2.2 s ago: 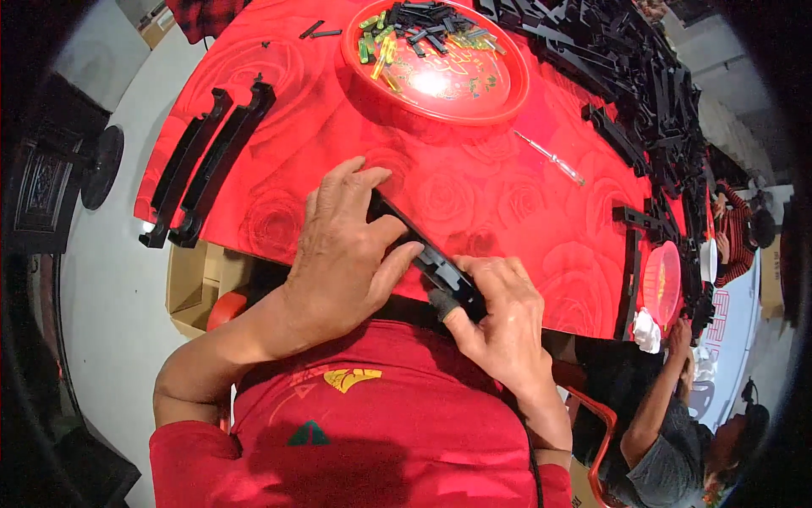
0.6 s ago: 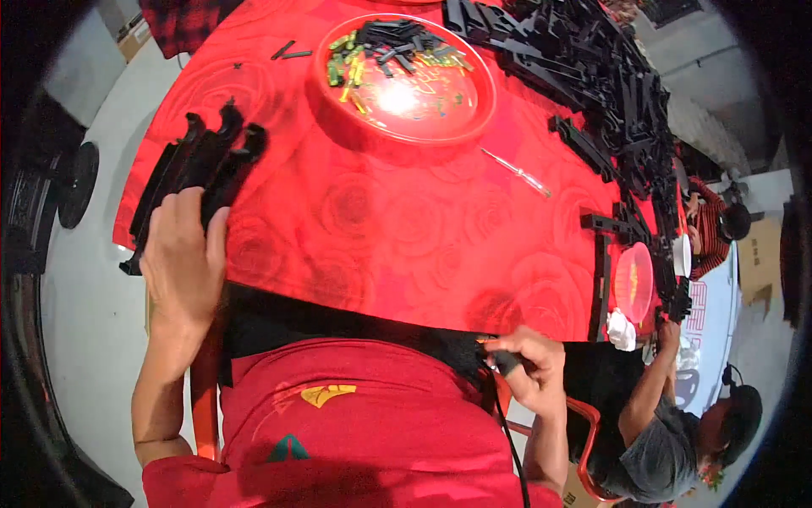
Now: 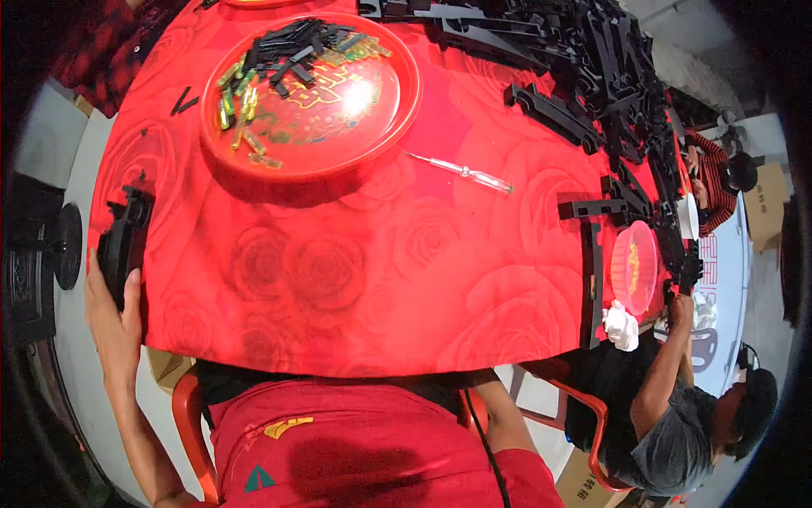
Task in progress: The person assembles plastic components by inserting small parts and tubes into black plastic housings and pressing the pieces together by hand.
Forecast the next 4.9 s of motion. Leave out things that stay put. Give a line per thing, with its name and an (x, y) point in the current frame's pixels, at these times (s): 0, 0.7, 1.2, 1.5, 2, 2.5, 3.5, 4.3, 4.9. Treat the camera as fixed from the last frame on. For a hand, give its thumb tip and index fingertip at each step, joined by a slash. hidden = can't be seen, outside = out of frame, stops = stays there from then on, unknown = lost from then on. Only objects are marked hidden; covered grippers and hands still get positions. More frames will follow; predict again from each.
long black plastic housing: (117, 251) (119, 271) stops
long black plastic housing: (552, 118) (552, 118) (532, 106) (533, 104) (512, 100) (440, 220) (321, 312) (316, 311) (313, 310)
left hand: (126, 273)/(93, 246) (151, 297)/(122, 254) (245, 324)/(236, 292) (244, 315)/(236, 291) (246, 307)/(240, 289) (277, 326)/(261, 277) (296, 331)/(289, 294) (299, 344)/(295, 303) (298, 341)/(294, 297)
right hand: (448, 332)/(448, 319) (473, 365)/(468, 356) (537, 127)/(534, 92) (548, 108)/(539, 88) (523, 112)/(521, 83) (515, 189)/(510, 143) (425, 219)/(412, 188) (364, 70)/(355, 57) (338, 111)/(330, 100)

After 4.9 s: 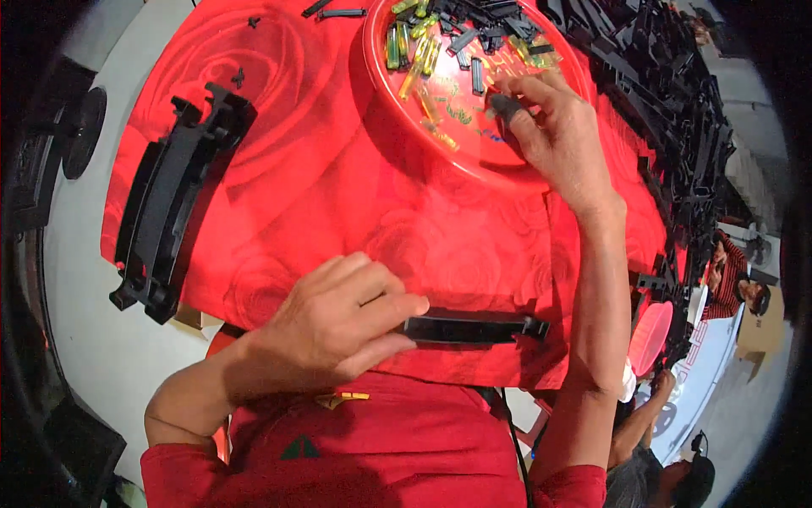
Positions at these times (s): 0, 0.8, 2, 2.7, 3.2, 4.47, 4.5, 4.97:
long black plastic housing: (447, 328) (439, 366) (453, 357) (459, 369) (452, 385) stops
small yellow-green tube: hidden (500, 352) (443, 339) (490, 385) (472, 383) (454, 390) stops
left hand: (400, 345)/(421, 305) (394, 375)/(413, 347) (422, 411)/(434, 388) (407, 347)/(412, 346) (411, 385)/(415, 382) (405, 393)/(431, 391) stops
right hand: (511, 118)/(504, 100) (515, 371)/(519, 354) (467, 359)/(467, 340) (503, 404)/(511, 391) (491, 405)/(495, 387) (481, 418)/(480, 396) (482, 417)/(481, 396) (473, 416)/(479, 394)

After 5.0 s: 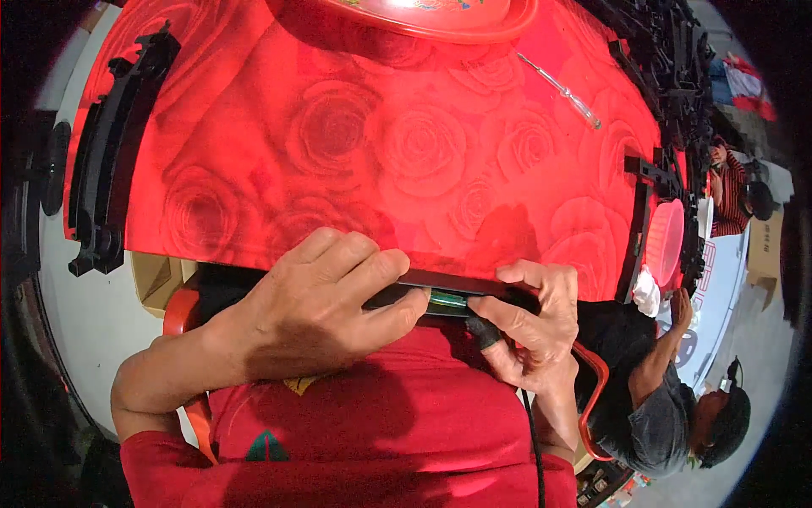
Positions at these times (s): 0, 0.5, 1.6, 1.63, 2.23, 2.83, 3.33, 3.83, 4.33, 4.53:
long black plastic housing: (439, 295) (439, 294) (438, 296) (437, 295) (448, 224) (455, 232) (446, 233) (441, 237) (439, 229) (446, 234)
small yellow-green tube: (447, 301) (446, 301) (443, 304) (443, 304) (456, 228) hidden hidden hidden hidden (456, 239)
left hand: (384, 312)/(415, 303) (383, 311)/(413, 309) (383, 315)/(417, 310) (382, 316)/(417, 311) (396, 242)/(418, 230) (405, 255)/(431, 245) (397, 254)/(414, 242) (400, 262)/(399, 254) (393, 258)/(397, 246) (388, 265)/(395, 250)
right hand: (478, 335)/(478, 302) (474, 328)/(472, 305) (473, 322)/(455, 304) (473, 322)/(455, 304) (497, 259)/(481, 238) (505, 268)/(484, 238) (490, 268)/(468, 243) (484, 277)/(462, 245) (474, 269)/(454, 239) (492, 272)/(481, 215)

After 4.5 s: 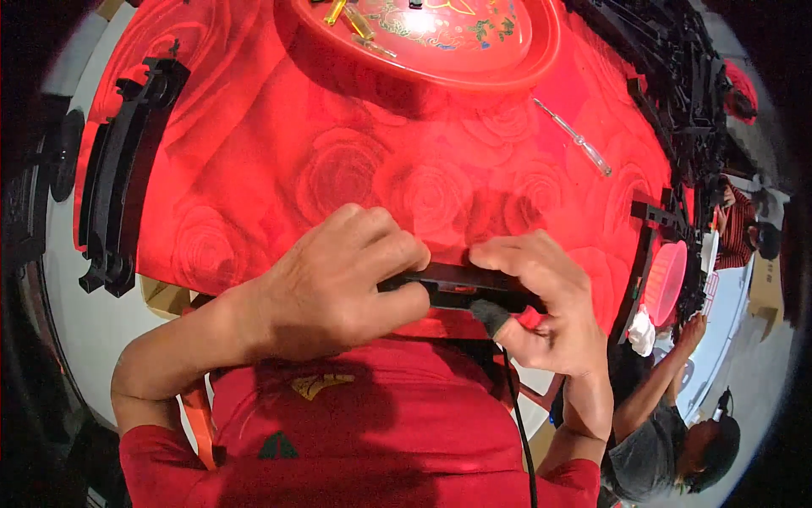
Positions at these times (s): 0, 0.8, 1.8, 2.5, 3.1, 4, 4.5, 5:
long black plastic housing: (447, 284) (451, 300) (474, 326) (467, 337) (455, 310) (445, 317) (452, 301) (466, 303)
small yellow-green tube: (455, 290) hidden hidden hidden (463, 315) (457, 308) (455, 305) hidden
left hand: (389, 308)/(397, 297) (390, 325)/(399, 321) (431, 323)/(454, 289) (444, 338)/(433, 312) (412, 326)/(405, 293) (403, 335)/(399, 305) (402, 307)/(403, 284) (426, 309)/(432, 277)
right hand: (487, 323)/(482, 269) (475, 319)/(477, 282) (498, 356)/(500, 307) (479, 366)/(497, 321) (518, 335)/(518, 295) (467, 333)/(487, 307) (493, 326)/(494, 284) (499, 330)/(494, 284)

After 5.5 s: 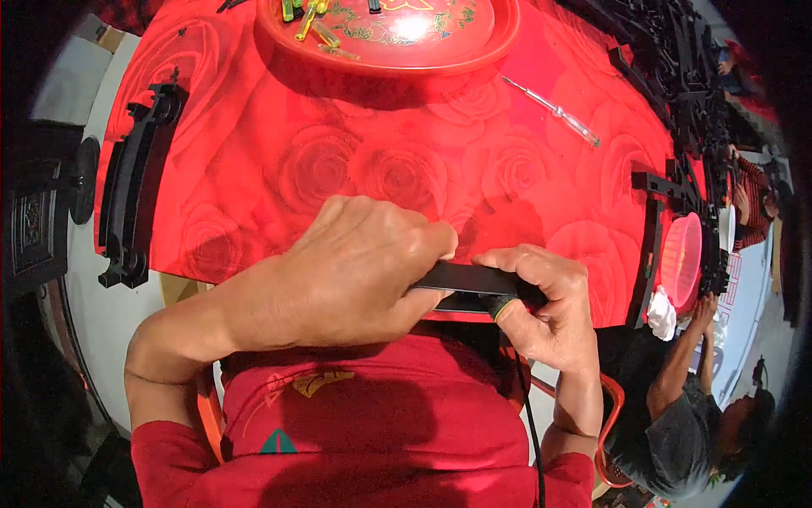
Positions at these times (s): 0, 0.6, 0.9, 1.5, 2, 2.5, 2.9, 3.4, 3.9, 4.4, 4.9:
long black plastic housing: (457, 286) (486, 253) (462, 255) (448, 256) (440, 256) (439, 249) (456, 256) (442, 237) (441, 238) (435, 234) (435, 234)
small yellow-green tube: hidden hidden (463, 256) (451, 258) hidden hidden hidden hidden hidden hidden (433, 226)
small flat black plastic clip: (374, 5) (374, 5) (374, 5) (374, 5) (374, 5) (374, 5) (374, 5) (374, 5) (394, 19) (404, 111) (401, 145)
left hand: (416, 292)/(426, 258) (449, 272)/(449, 217) (409, 270)/(425, 217) (408, 265)/(419, 220) (417, 262)/(421, 219) (412, 256)/(422, 220) (416, 261)/(422, 227) (403, 244)/(400, 230) (409, 247)/(398, 226) (357, 121)/(382, 136) (374, 150)/(373, 171)
right hand: (496, 307)/(486, 264) (521, 270)/(509, 245) (515, 273)/(517, 237) (501, 294)/(464, 260) (488, 306)/(432, 258) (486, 283)/(449, 250) (508, 301)/(481, 263) (409, 30)/(407, 15) (426, 35)/(430, 25) (465, 151)/(464, 127) (531, 185)/(532, 151)

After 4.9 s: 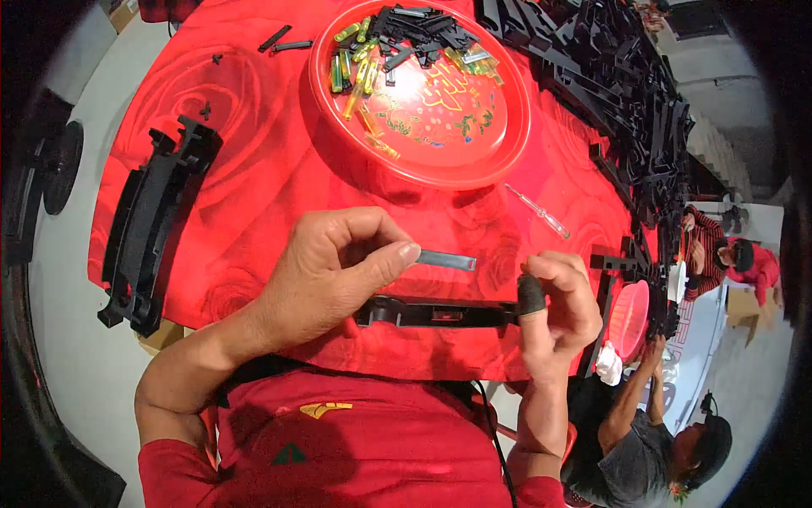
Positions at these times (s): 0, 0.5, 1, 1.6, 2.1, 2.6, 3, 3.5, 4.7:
long black plastic housing: (438, 312) (438, 312) (438, 312) (438, 312) (453, 318) (428, 313) (434, 299) (426, 287) (436, 300)
small yellow-green tube: (447, 315) (447, 315) (447, 315) (447, 315) (457, 319) (428, 314) (429, 300) (422, 288) (430, 303)
small flat black plastic clip: (444, 259) (428, 256) (437, 264) (463, 285) (496, 323) (485, 269) stops
clear-handled screwdriver: (539, 211) (539, 211) (535, 207) (522, 234) stops
long black plastic housing: (600, 311) (600, 311) (600, 311) (600, 311) (600, 311) (600, 311) (600, 311) (620, 334) (586, 315)
left hand: (415, 253)/(408, 266) (387, 236)/(387, 242) (407, 254)/(391, 261) (426, 283)/(429, 280) (402, 327)/(432, 291) (363, 333)/(399, 288) (371, 312)/(394, 276) (369, 299)/(389, 266) (376, 316)/(393, 274)
right hand: (521, 283)/(529, 262) (578, 300)/(591, 283) (545, 236)/(548, 215) (487, 300)/(480, 268) (504, 336)/(507, 324) (503, 282)/(493, 252) (591, 344)/(603, 325) (565, 361)/(578, 352) (561, 363)/(575, 343)

